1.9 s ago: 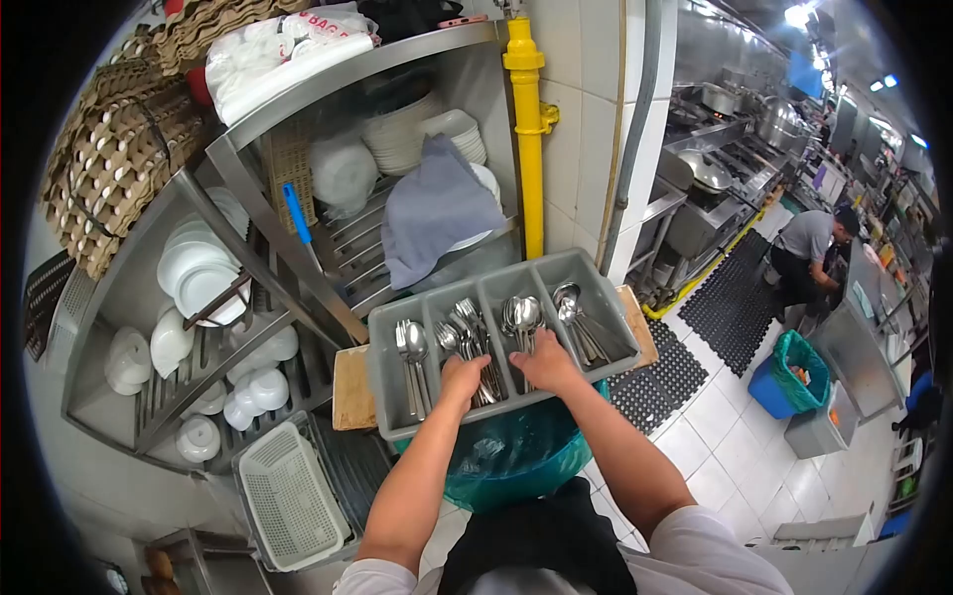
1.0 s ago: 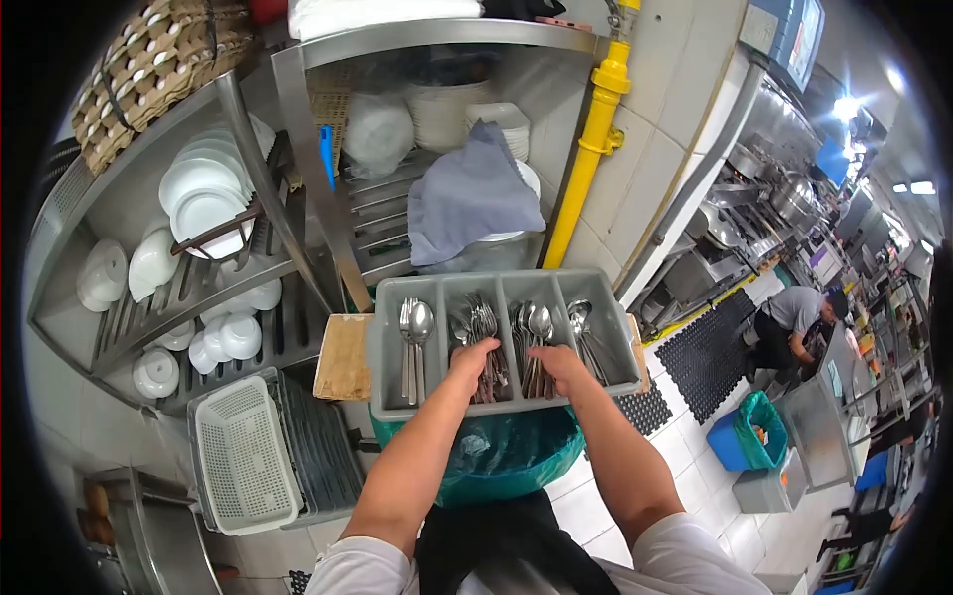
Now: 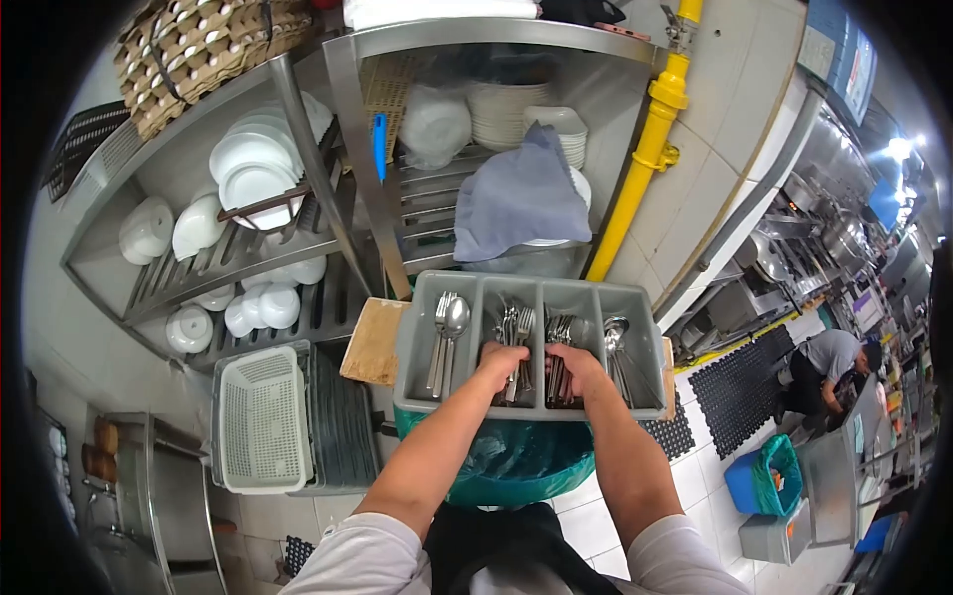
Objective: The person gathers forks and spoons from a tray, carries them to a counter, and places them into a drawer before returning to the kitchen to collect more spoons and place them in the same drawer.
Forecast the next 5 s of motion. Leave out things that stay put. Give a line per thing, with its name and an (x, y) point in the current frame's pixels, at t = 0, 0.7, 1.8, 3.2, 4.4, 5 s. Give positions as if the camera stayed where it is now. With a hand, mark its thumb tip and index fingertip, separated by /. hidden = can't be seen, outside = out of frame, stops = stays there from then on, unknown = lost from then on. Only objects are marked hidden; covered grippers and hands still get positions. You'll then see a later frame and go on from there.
bunch of steel forks: (512, 342) (507, 341) (510, 341) (503, 477) outside hidden
bunch of steel spoons: (560, 351) (559, 343) (557, 334) (542, 585) outside hidden
left hand: (527, 350)/(524, 354) (521, 344)/(528, 350) (524, 347)/(524, 354) (484, 491)/(516, 484) outside unknown
right hand: (547, 344)/(544, 349) (544, 340)/(544, 346) (546, 321)/(543, 325) outside/(531, 566) outside unknown

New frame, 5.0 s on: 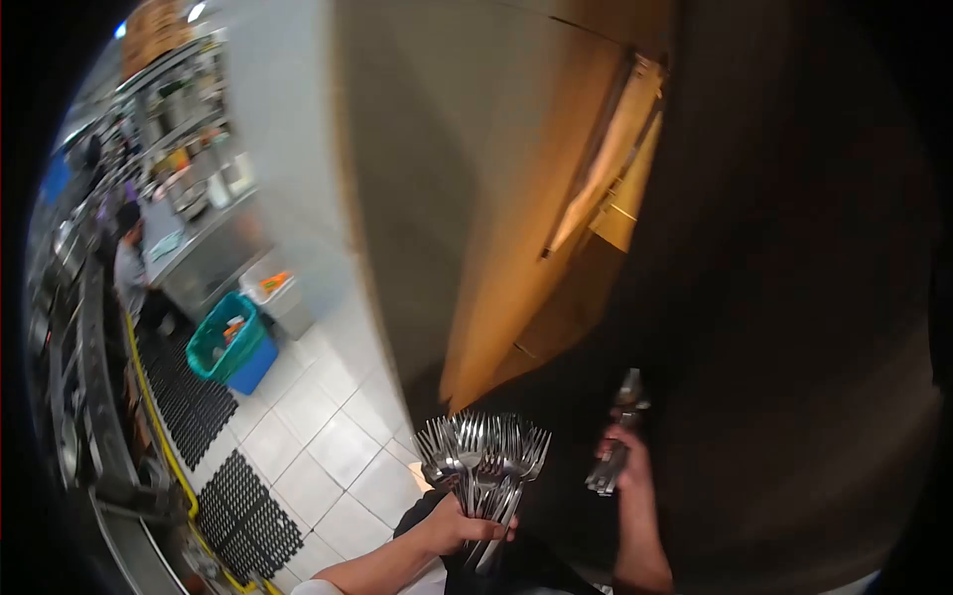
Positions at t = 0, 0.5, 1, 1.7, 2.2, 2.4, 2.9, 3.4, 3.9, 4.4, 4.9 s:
bunch of steel forks: (484, 483) (626, 392) (650, 348) (639, 277) (649, 254) (648, 249) (640, 211) (636, 204) (633, 203) (653, 212) (676, 218)
bunch of steel spoons: (619, 431) (791, 508) (828, 525) (801, 432) (769, 349) (735, 307) (683, 237) (676, 214) (638, 200) (591, 206) (585, 208)
dark brown curtain: (774, 327) (733, 479) (764, 515) (724, 478) hidden hidden hidden hidden (668, 302) stops
left hand: (498, 532)/(509, 513) (631, 427)/(633, 425) (649, 368)/(656, 365) (640, 279)/(644, 279) (653, 262)/(655, 265) (651, 257)/(653, 260) (645, 219)/(646, 219) (644, 211)/(642, 211) (644, 208)/(637, 206) (660, 209)/(652, 212) (678, 213)/(672, 218)
right hand: (614, 428)/(613, 409) (796, 495)/(803, 490) (846, 518)/(843, 516) (813, 420)/(816, 432) (771, 348)/(773, 342) (732, 302)/(732, 298) (675, 234)/(678, 237) (672, 214)/(673, 215) (638, 203)/(633, 198) (596, 203)/(586, 199) (590, 207)/(580, 203)

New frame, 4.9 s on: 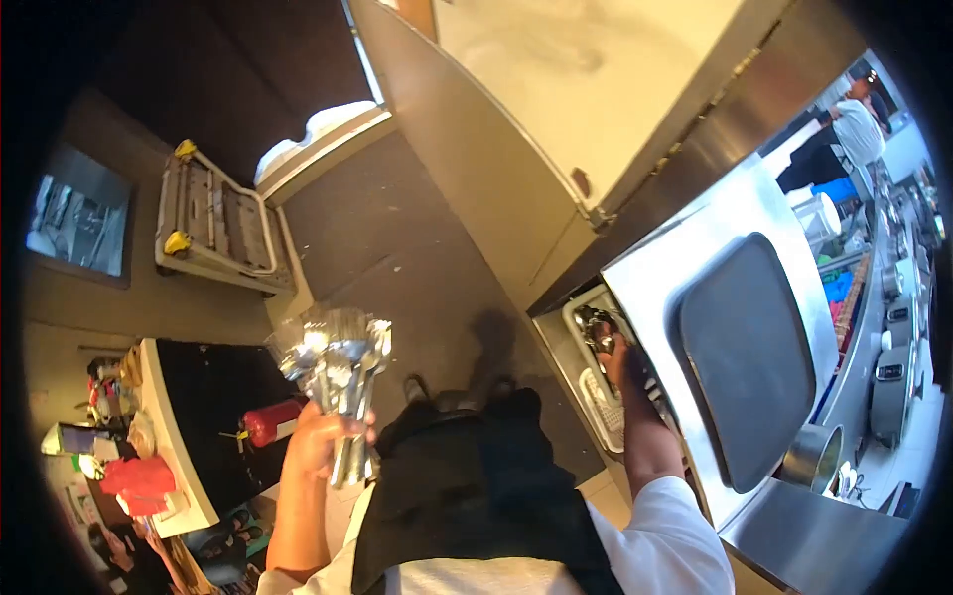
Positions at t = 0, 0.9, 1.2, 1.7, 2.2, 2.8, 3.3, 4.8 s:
bunch of steel forks: (341, 390) (436, 421) (465, 421) (503, 395) (425, 397) (424, 394) (502, 403) hidden
left hand: (354, 426)/(361, 396) (421, 466)/(449, 441) (446, 459)/(464, 446) (492, 450)/(505, 436) (446, 445)/(454, 420) (436, 443)/(449, 420) (494, 451)/(508, 433) (385, 414)/(382, 413)
right hand: (602, 348)/(617, 327) (435, 441)/(412, 402) (454, 425)/(448, 409) (549, 428)/(507, 381) (633, 328)/(635, 325) (618, 350)/(618, 347) (528, 437)/(481, 396) (622, 333)/(625, 336)

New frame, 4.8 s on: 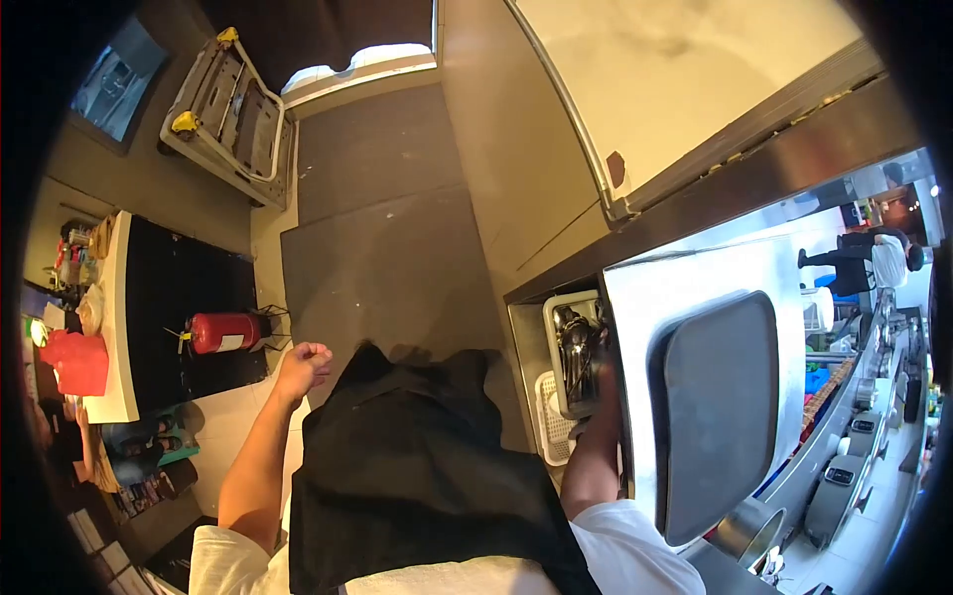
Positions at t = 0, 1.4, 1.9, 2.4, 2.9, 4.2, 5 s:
dark brown curtain: (335, 30) (335, 30) (335, 30) hidden outside hidden hidden

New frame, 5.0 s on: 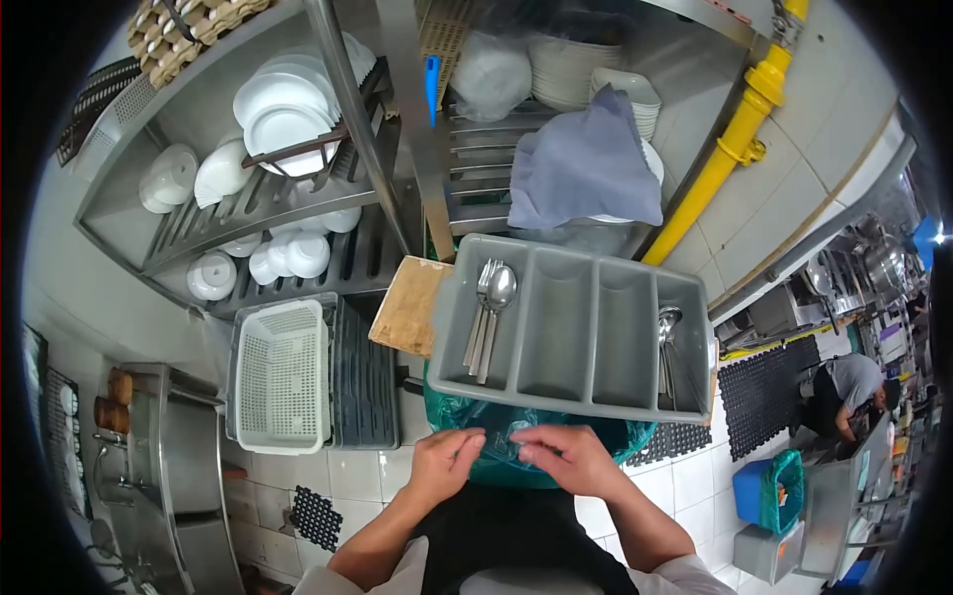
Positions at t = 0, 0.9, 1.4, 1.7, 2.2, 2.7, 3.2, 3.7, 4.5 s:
bunch of large serving spoons and forks: (490, 311) (491, 308) (501, 329) (501, 327) (496, 327) (505, 324) (491, 330) (487, 331) (484, 339)
left hand: (477, 437)/(478, 430) (410, 392)/(419, 389) (492, 332)/(499, 337) (495, 330)/(501, 332) (494, 327)/(496, 329) (491, 327)/(491, 328) (505, 330)/(502, 331) (496, 326)/(499, 327) (466, 316)/(482, 319)
right hand: (522, 452)/(512, 436) (478, 308)/(473, 310) (502, 342)/(496, 343) (512, 339)/(506, 338) (502, 341)/(500, 336) (516, 339)/(516, 334) (507, 351)/(511, 337) (504, 352)/(509, 337) (546, 326)/(543, 328)

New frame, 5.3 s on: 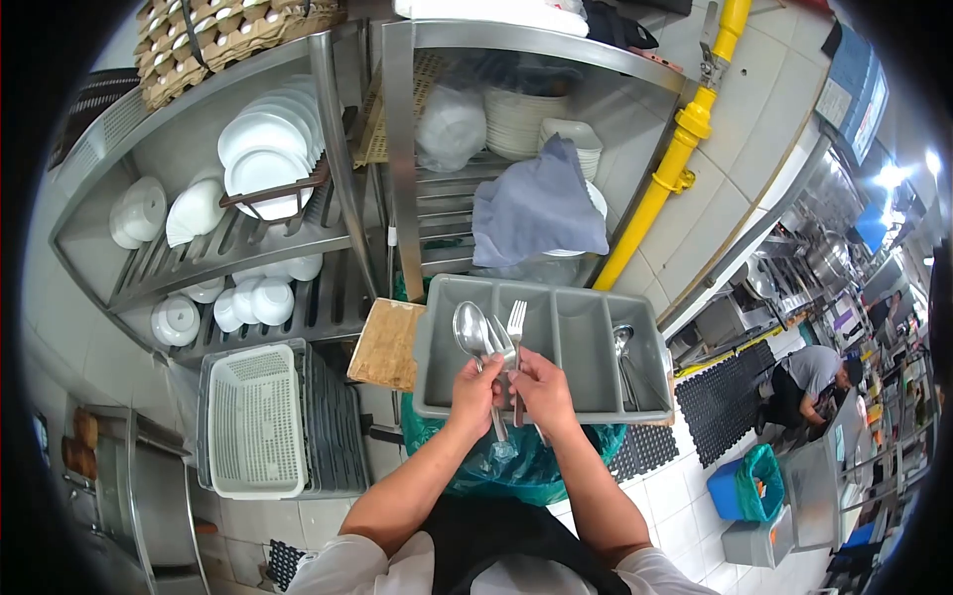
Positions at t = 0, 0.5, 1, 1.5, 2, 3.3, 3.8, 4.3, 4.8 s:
bunch of large serving spoons and forks: (488, 361) (494, 370) (487, 380) (477, 412) (469, 410) (478, 416) (471, 402) (525, 451) outside
bunch of round soup spoons: (624, 360) (624, 360) (624, 360) (615, 364) (628, 330) (616, 355) (631, 363) (598, 519) outside
left hand: (499, 353)/(496, 362) (495, 354)/(499, 360) (485, 358)/(494, 368) (479, 392)/(487, 406) (468, 392)/(479, 404) (477, 397)/(489, 409) (475, 388)/(482, 404) (535, 449)/(534, 463) outside
right hand: (514, 373)/(514, 352) (524, 370)/(526, 356) (563, 381)/(563, 378) (625, 325)/(624, 323) (652, 293)/(652, 284) (618, 344)/(610, 340) (635, 338)/(630, 339) (611, 505)/(599, 504) outside

